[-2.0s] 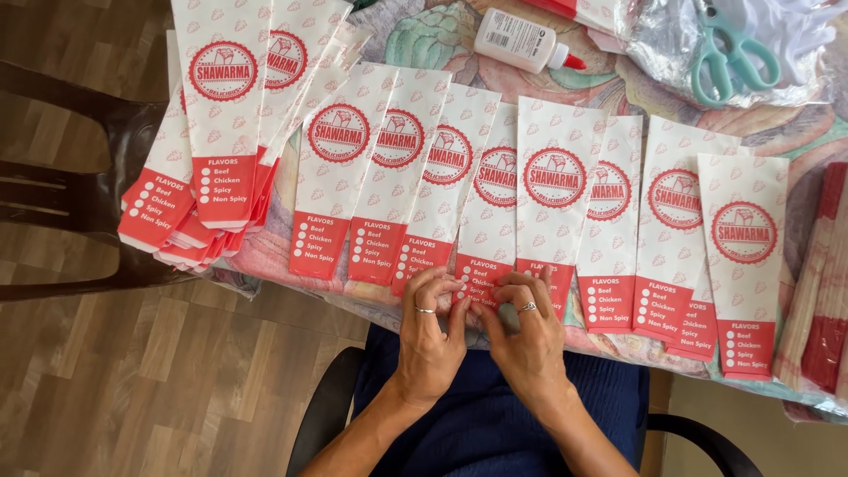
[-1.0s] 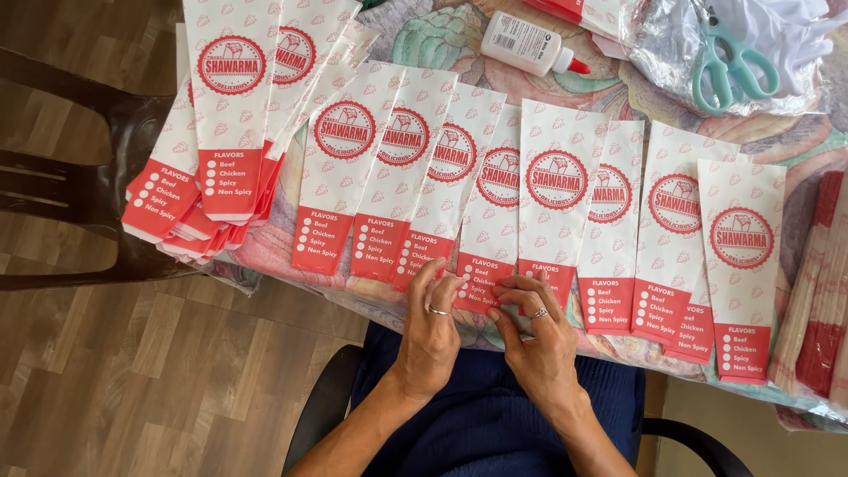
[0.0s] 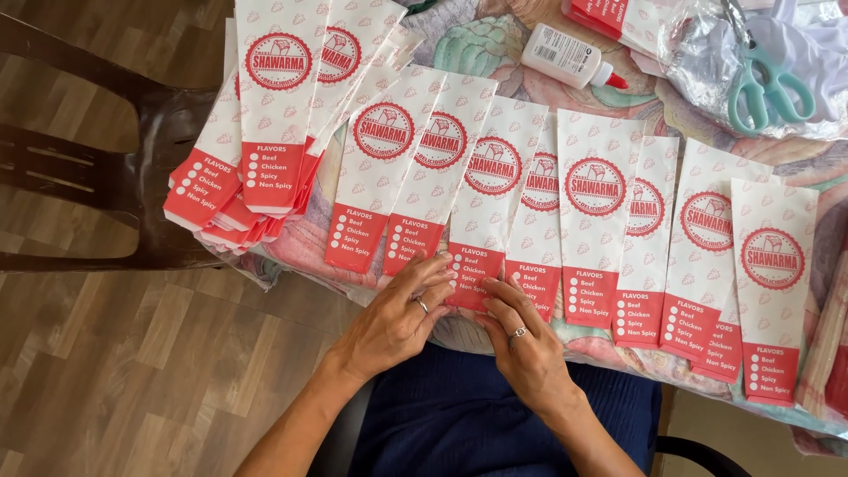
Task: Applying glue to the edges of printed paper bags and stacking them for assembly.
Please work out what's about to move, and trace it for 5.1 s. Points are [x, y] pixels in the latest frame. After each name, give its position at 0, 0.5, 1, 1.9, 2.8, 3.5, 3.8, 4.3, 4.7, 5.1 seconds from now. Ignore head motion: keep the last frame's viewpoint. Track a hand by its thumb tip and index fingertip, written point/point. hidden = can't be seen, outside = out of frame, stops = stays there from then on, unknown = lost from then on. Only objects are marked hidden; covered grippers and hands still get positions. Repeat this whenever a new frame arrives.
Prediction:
red and white shawarma paper bag: [432, 176] [432, 176] [432, 176] [432, 176] [427, 182] [432, 196] stops
left hand: [447, 304]/[453, 288] [444, 297]/[445, 296] [448, 287]/[446, 288] [445, 283]/[436, 267] [372, 285]/[387, 267] [382, 296]/[389, 281] [380, 292]/[386, 260] [390, 280]/[382, 289] [386, 271]/[368, 266] [383, 271]/[369, 264]
right hand: [481, 315]/[484, 300] [486, 310]/[487, 308] [484, 299]/[487, 305] [479, 301]/[491, 302] [474, 303]/[464, 285] [420, 306]/[418, 299] [420, 300]/[419, 296] [416, 290]/[423, 295] [416, 289]/[419, 289] [419, 291]/[423, 284]

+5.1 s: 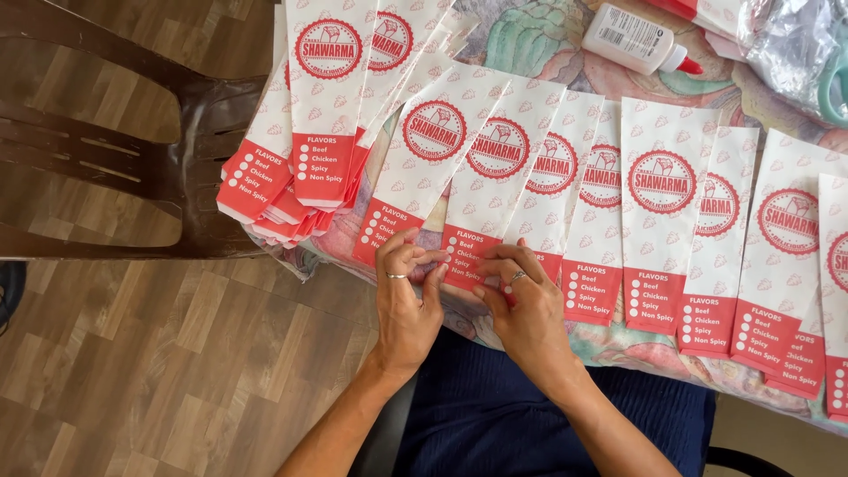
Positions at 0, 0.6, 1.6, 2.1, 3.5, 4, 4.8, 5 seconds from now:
red and white shawarma paper bag: [488, 186] [486, 185] [507, 185] stops
red and white shawarma paper bag: [417, 168] [417, 168] [423, 173] [442, 175] [445, 173] [447, 168] stops
left hand: [440, 263]/[426, 255] [432, 262]/[423, 247] [355, 267]/[372, 241] [382, 271]/[388, 254] [396, 249]/[362, 232] [423, 254]/[378, 232] [359, 264]/[368, 257] [376, 273]/[393, 275]
right hand: [474, 284]/[479, 277] [472, 287]/[474, 275] [403, 287]/[399, 273] [417, 282]/[419, 268] [412, 266]/[428, 263] [428, 270]/[437, 263] [411, 325]/[404, 303] [404, 304]/[413, 266]

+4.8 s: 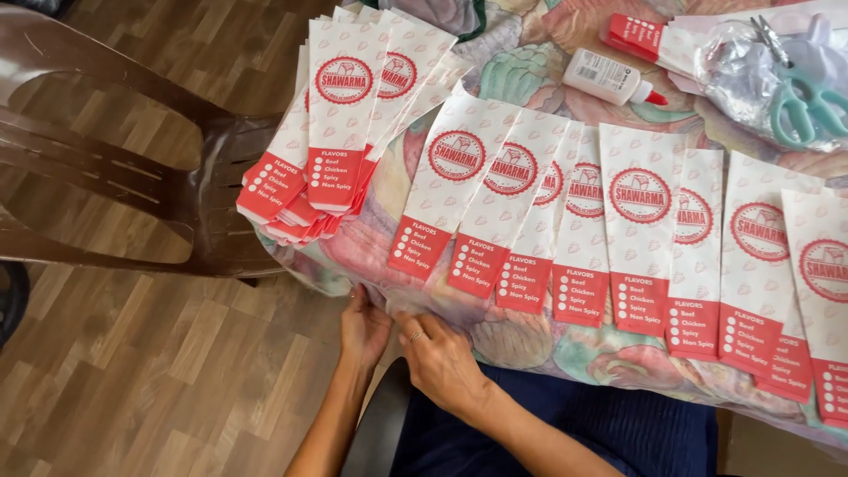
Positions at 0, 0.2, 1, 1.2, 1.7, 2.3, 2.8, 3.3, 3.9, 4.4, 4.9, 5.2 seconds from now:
batch of folded shawarma paper bags: [640, 232] [640, 232] [640, 232] [640, 232] [640, 232] [640, 232] [621, 236] [609, 232] [626, 237] [607, 223] [624, 225] [621, 220]
left hand: [359, 283]/[368, 278] [375, 289]/[391, 292] [393, 281]/[400, 294] [384, 284]/[386, 300] [364, 295]/[354, 320] [410, 240]/[405, 210] [456, 210]/[417, 155] [589, 221]/[546, 170] [636, 223]/[577, 190] [646, 232]/[595, 173] [651, 230]/[591, 171] [641, 236]/[591, 172]
right hand: [408, 333]/[402, 311] [401, 315]/[411, 281] [401, 307]/[384, 290] [411, 320]/[388, 300] [419, 342]/[406, 337] [748, 313]/[789, 279] [760, 279]/[810, 253] [656, 257]/[718, 223] [686, 254]/[724, 237] [615, 247]/[644, 224] [623, 247]/[673, 221] [618, 246]/[656, 215]

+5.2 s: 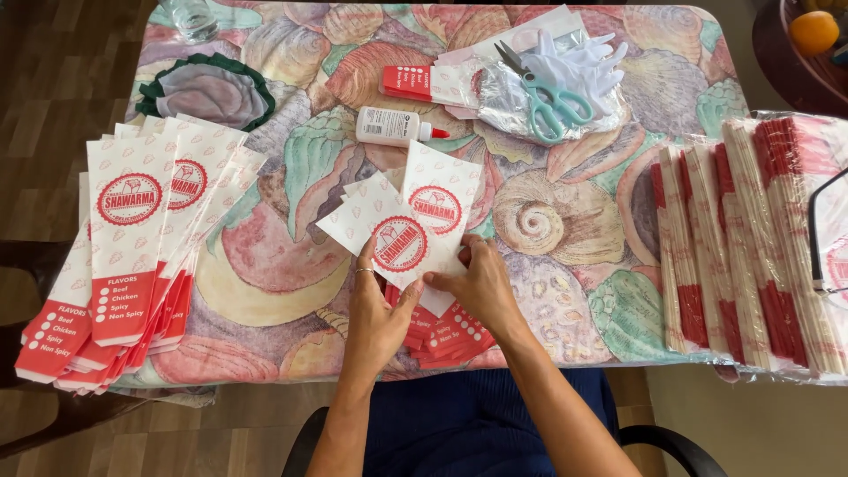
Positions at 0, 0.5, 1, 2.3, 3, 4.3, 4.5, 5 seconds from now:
batch of folded shawarma paper bags: [427, 254] [423, 252] [398, 253] [447, 263] [444, 278] [442, 273] stops
left hand: [422, 279]/[372, 232] [426, 286]/[369, 238] [407, 266]/[384, 236] [395, 284]/[347, 234] [393, 283]/[359, 246] [391, 282]/[363, 249] stops
right hand: [426, 281]/[455, 239] [432, 278]/[453, 227] [476, 261]/[480, 259] [514, 296]/[561, 225] [560, 258]/[557, 248] [559, 281]/[563, 275] [551, 287]/[557, 281] [536, 303]/[564, 241]

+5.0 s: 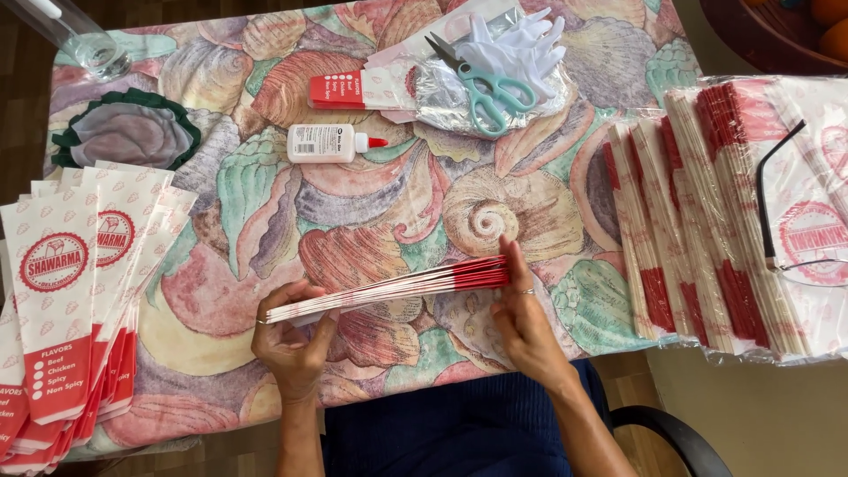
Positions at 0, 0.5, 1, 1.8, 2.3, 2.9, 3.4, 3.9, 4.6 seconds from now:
batch of folded shawarma paper bags: [390, 293] [389, 310] [446, 370] [446, 450] [483, 405] [412, 310] [414, 308] [406, 300] [373, 319]
left hand: [336, 311]/[304, 285] [327, 320]/[295, 294] [488, 403]/[453, 309] [489, 444]/[479, 447] [470, 443]/[456, 355] [359, 324]/[314, 275] [355, 317]/[323, 278] [339, 311]/[312, 279] [318, 326]/[272, 291]
right hand: [495, 309]/[513, 243] [504, 318]/[516, 307] [541, 389]/[581, 328] [598, 434]/[618, 401] [581, 396]/[592, 377] [500, 317]/[526, 245] [495, 304]/[499, 286] [499, 296]/[495, 272] [479, 311]/[467, 290]

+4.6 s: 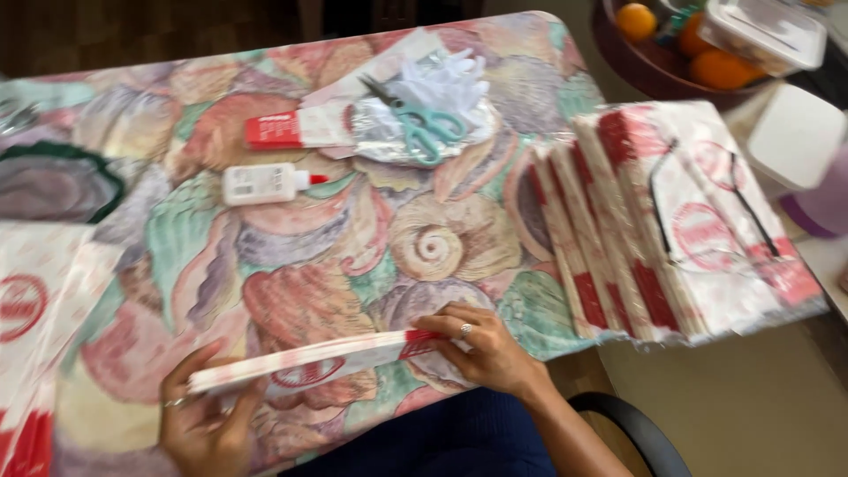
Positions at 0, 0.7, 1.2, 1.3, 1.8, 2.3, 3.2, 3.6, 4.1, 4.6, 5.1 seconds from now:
batch of folded shawarma paper bags: [325, 362] [365, 358] [377, 360] [380, 354] [354, 290] [127, 177] [165, 161] [175, 158] stops
loose pile of shawarma paper bags: [29, 338] [29, 338] [29, 338] [29, 338] [29, 338] outside outside outside outside stops
red and white shawarma paper bag: outside outside outside outside outside outside outside outside outside [298, 305] [297, 332]
white glue bottle with red tip: [266, 184] [266, 184] [266, 184] [266, 184] [266, 184] [266, 184] [266, 184] [269, 167] [291, 186] stops
left hand: [267, 377]/[213, 347] [329, 344]/[302, 301] [331, 358]/[304, 306] [325, 361]/[295, 311] outside [38, 409]/outside [51, 402]/outside [48, 405]/outside [47, 401]/outside [305, 357]/[304, 305] [339, 441]/[329, 422]
right hand: [430, 339]/[416, 320] [472, 365]/[448, 366] [513, 383]/[482, 378] [521, 388]/[486, 380] [427, 296]/[407, 290] [203, 184]/[167, 161] [235, 164]/[236, 144] [284, 190]/[279, 155] [304, 211]/[299, 163] [358, 358]/[350, 357] [348, 438]/[340, 414]

